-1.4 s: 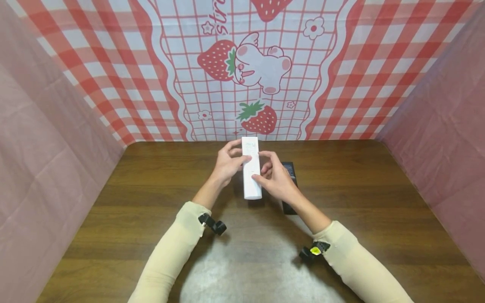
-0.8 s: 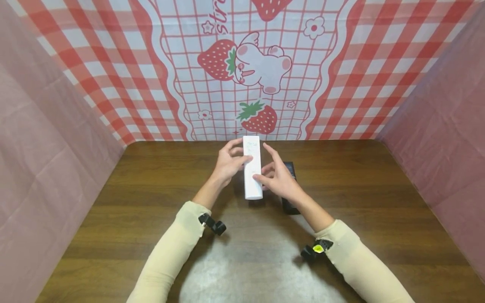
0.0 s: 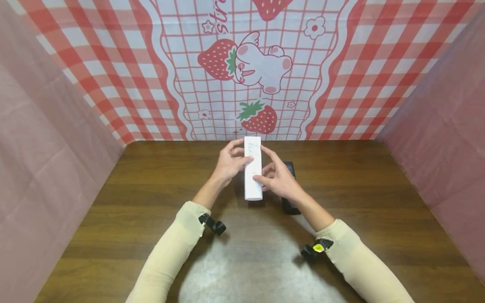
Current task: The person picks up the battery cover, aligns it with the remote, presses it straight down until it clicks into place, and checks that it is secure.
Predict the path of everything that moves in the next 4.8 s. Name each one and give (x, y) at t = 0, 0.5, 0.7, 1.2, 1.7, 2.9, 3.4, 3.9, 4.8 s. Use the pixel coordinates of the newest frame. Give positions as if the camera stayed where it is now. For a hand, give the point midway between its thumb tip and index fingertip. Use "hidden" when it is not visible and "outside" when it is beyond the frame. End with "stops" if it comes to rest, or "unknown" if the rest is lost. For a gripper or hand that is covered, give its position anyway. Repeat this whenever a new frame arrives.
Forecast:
white remote control: (253, 168) (254, 168) (254, 169) (254, 170) (254, 169) (252, 175) (252, 180) (253, 182) (253, 184)
left hand: (254, 149) (254, 150) (254, 150) (254, 151) (254, 150) (252, 158) (252, 162) (253, 165) (253, 169)
right hand: (262, 161) (262, 162) (262, 163) (262, 163) (262, 163) (260, 171) (261, 175) (262, 179) (261, 181)

